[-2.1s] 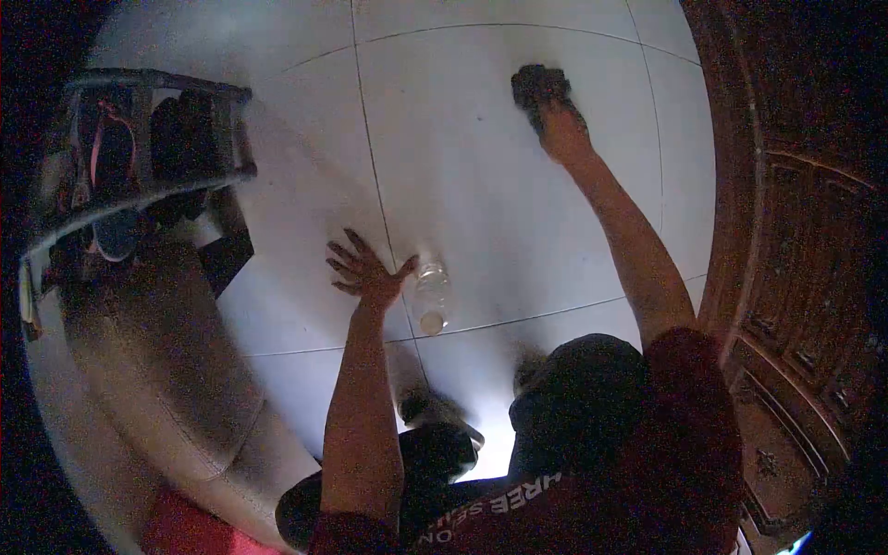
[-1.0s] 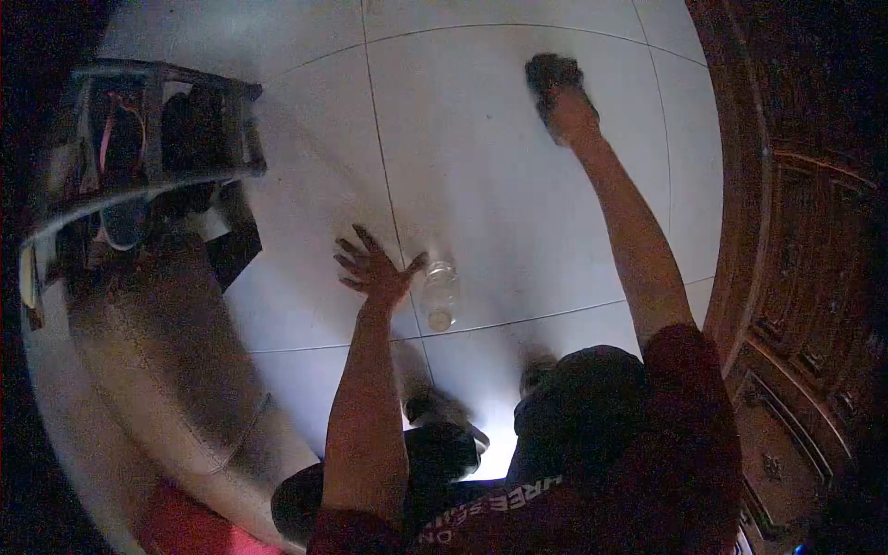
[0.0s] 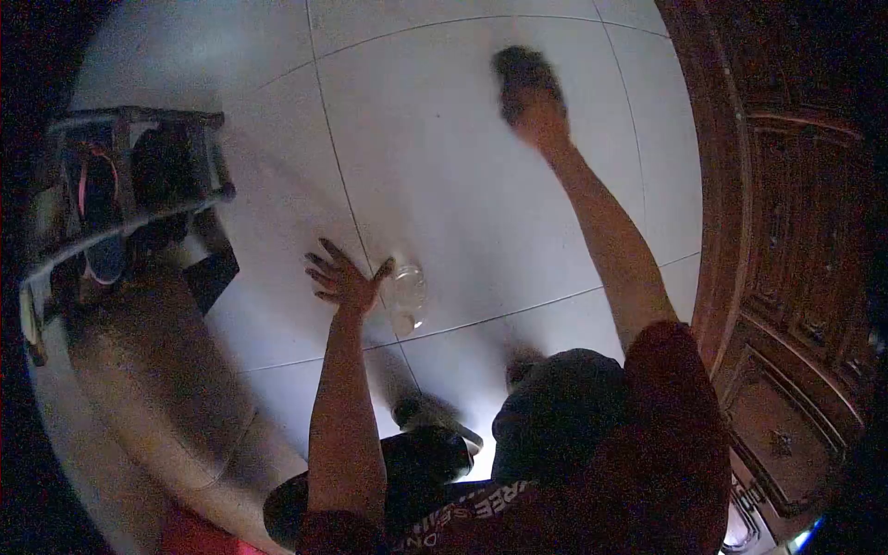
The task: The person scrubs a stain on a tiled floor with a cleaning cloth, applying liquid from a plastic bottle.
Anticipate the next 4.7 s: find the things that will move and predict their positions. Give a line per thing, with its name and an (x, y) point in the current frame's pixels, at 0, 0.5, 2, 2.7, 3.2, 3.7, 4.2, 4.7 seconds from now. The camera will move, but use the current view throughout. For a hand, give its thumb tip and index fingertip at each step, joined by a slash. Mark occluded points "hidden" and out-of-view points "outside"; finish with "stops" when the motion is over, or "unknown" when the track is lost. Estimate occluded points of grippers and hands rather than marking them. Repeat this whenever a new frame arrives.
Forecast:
dark cleaning cloth: (526, 80) (515, 71) (572, 134) (568, 136) (569, 136) (568, 132) (578, 124) (560, 93)
clear plastic bottle with white cap: (407, 296) (407, 296) (496, 87) (482, 77) (371, 169) (318, 209) (318, 218) (320, 219)
left hand: (394, 264)/(321, 241) (394, 262)/(322, 238) (512, 109)/(482, 67) (495, 98)/(457, 51) (409, 169)/(356, 145) (344, 204)/(314, 183) (338, 207)/(300, 192) (344, 209)/(300, 194)
right hand: (512, 92)/(505, 62) (503, 89)/(497, 60) (553, 168)/(569, 137) (548, 165)/(562, 134) (548, 170)/(563, 139) (545, 164)/(565, 130) (559, 143)/(571, 104) (529, 69)/(543, 50)

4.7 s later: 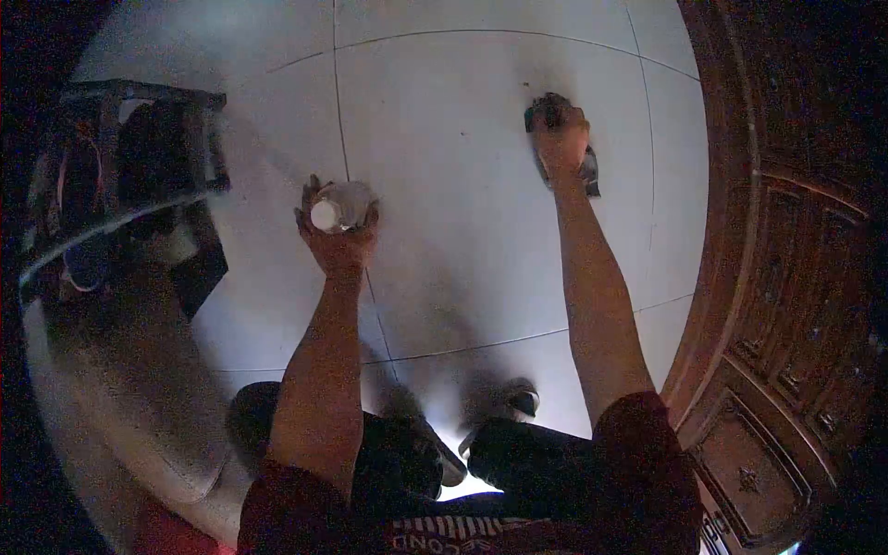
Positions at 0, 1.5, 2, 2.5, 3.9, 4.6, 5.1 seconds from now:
dark cleaning cloth: (558, 133) (557, 118) (541, 111) (541, 108) (532, 117) (514, 65) (470, 104)
left hand: (367, 204)/(327, 183) (380, 190)/(327, 167) (375, 191)/(327, 171) (377, 191)/(325, 172) (377, 200)/(333, 180) stops
right hand: (536, 110)/(551, 95) (538, 98)/(540, 83) (519, 104)/(517, 87) (519, 104)/(515, 79) (514, 114)/(518, 87) (505, 83)/(510, 60) (481, 124)/(471, 100)

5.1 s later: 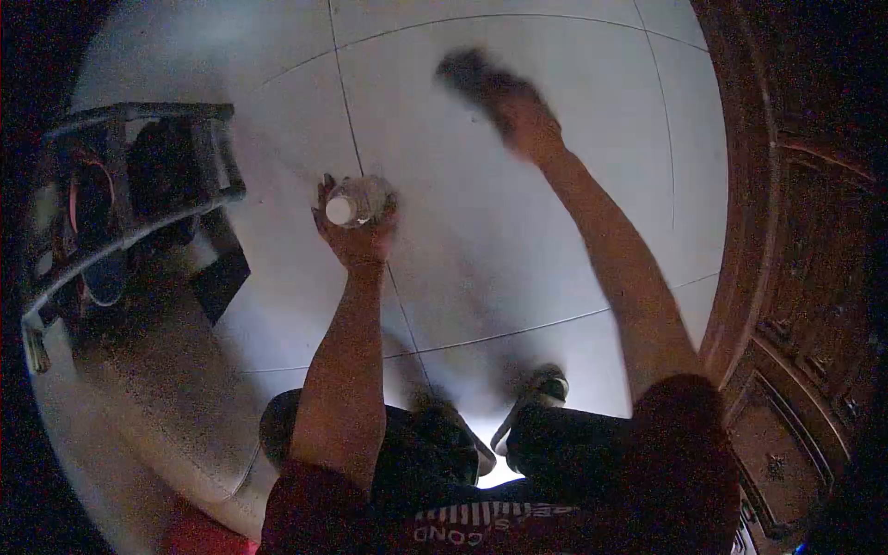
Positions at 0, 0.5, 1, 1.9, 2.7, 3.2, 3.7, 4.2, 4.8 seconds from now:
dark cleaning cloth: (486, 86) (494, 141) (447, 183) (418, 86) (462, 250) (457, 242) (478, 278) (519, 310) (550, 475)
clear plastic bottle with white cap: (358, 203) (362, 196) (356, 188) (344, 174) (348, 204) (336, 207) (401, 340) (411, 533) outside
left hand: (391, 198)/(340, 180) (393, 192)/(337, 176) (392, 185)/(341, 166) (380, 179)/(332, 159) (383, 205)/(322, 185) (367, 205)/(305, 191) (445, 332)/(383, 322) (445, 530)/(393, 516) outside
right hand: (499, 108)/(486, 81) (518, 161)/(492, 140) (463, 201)/(440, 179) (433, 122)/(415, 89) (459, 278)/(446, 246) (454, 288)/(452, 254) (498, 310)/(492, 295) (506, 366)/(529, 331) (561, 488)/(569, 458)

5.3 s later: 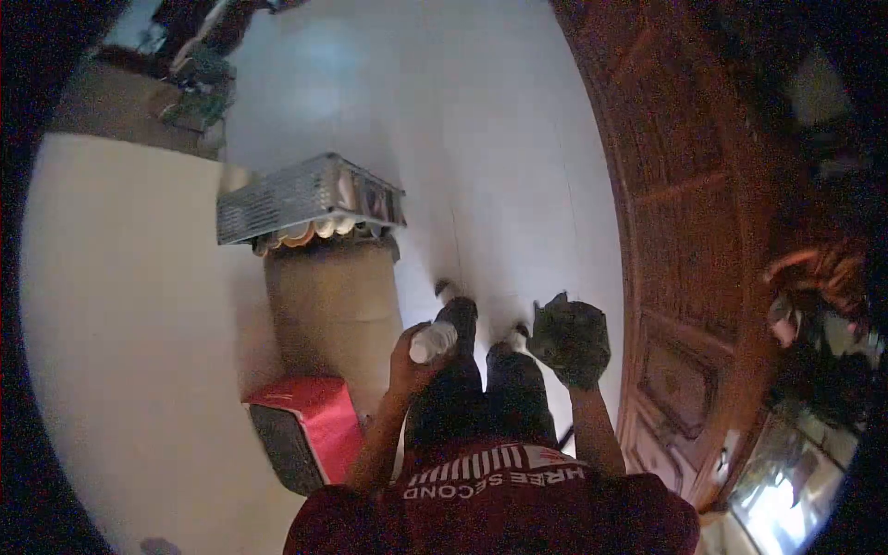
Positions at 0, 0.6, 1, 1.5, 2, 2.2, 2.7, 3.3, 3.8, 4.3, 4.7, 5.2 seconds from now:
dark cleaning cloth: (570, 340) (433, 165) (420, 44) outside outside outside (379, 6) (398, 50) stops
clear plastic bottle with white cap: (433, 341) (318, 202) (321, 108) (340, 57) (343, 41) (337, 34) (359, 45) (367, 76) (369, 74) (367, 73) (362, 69) (366, 63)
left hand: (448, 358)/(425, 328) (339, 211)/(319, 184) (337, 112)/(316, 103) (351, 49)/(328, 55) (349, 34)/(335, 40) (344, 23)/(331, 33) (363, 32)/(351, 40) (372, 68)/(359, 73) (372, 71)/(365, 70) (369, 70)/(358, 69) (367, 64)/(354, 66) (369, 63)/(361, 62)
right hand: (544, 332)/(555, 304) (407, 154)/(415, 151) (391, 43)/(406, 37) outside outside outside (372, 7)/(376, 12) (395, 49)/(399, 54) stops

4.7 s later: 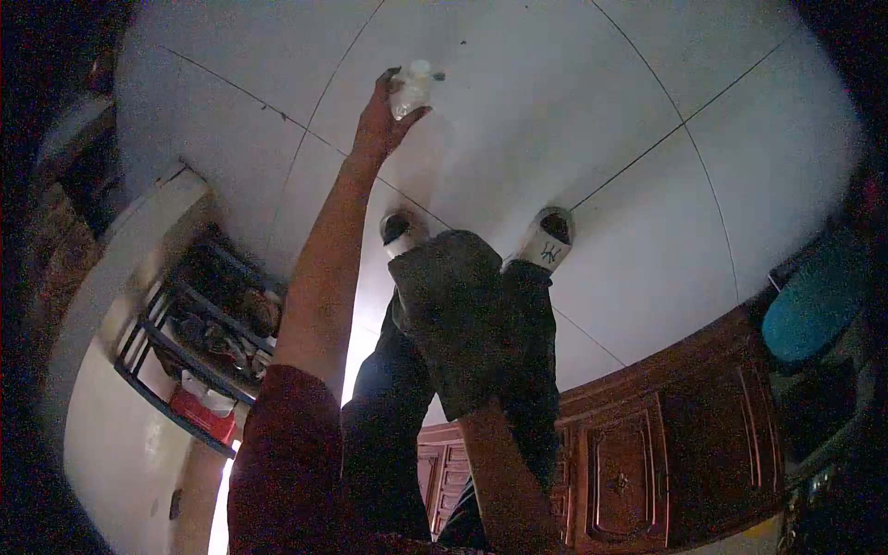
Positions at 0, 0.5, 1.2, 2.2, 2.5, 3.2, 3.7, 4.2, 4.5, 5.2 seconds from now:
dark cleaning cloth: (451, 319) (465, 318) (552, 303) (473, 205) (516, 205) (536, 202) (525, 188) (494, 177) (511, 172) (545, 235)
clear plastic bottle with white cap: (411, 90) (451, 51) (396, 107) (357, 177) (356, 185) (385, 174) stops
left hand: (429, 108)/(396, 69) (451, 76)/(439, 39) (424, 110)/(369, 86) (374, 157)/(358, 151) (378, 159)/(361, 155) (414, 166)/(386, 148) (420, 161)/(388, 145) (417, 170)/(467, 156) (468, 164)/(472, 154) (465, 197)/(514, 178)
right hand: (437, 332)/(439, 327) (447, 333)/(449, 329) (524, 330)/(529, 320) (440, 215)/(453, 193) (483, 209)/(506, 188) (504, 212)/(524, 191) (502, 189)/(512, 173) (523, 140)/(514, 139) (570, 141)/(541, 138) (656, 276)/(585, 215)

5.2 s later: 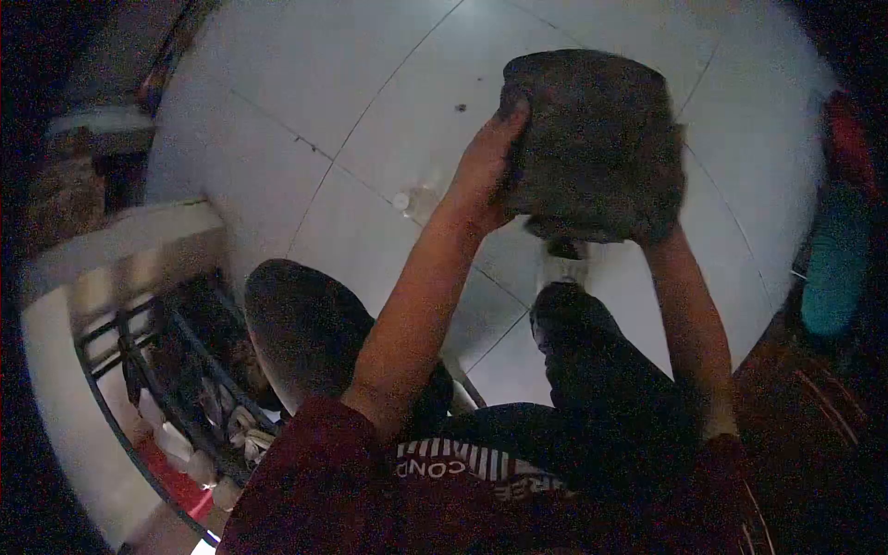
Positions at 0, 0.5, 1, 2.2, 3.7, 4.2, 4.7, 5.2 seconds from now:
dark cleaning cloth: (592, 144) (574, 167) (552, 127) (510, 111) stops
left hand: (514, 100)/(552, 112) (409, 103)/(416, 96) (404, 194)/(343, 168) stops
right hand: (700, 150)/(620, 109) (582, 178)/(575, 158) (563, 111)/(551, 120) (499, 94)/(492, 81) (500, 94)/(493, 85) (499, 96)/(501, 92) stops

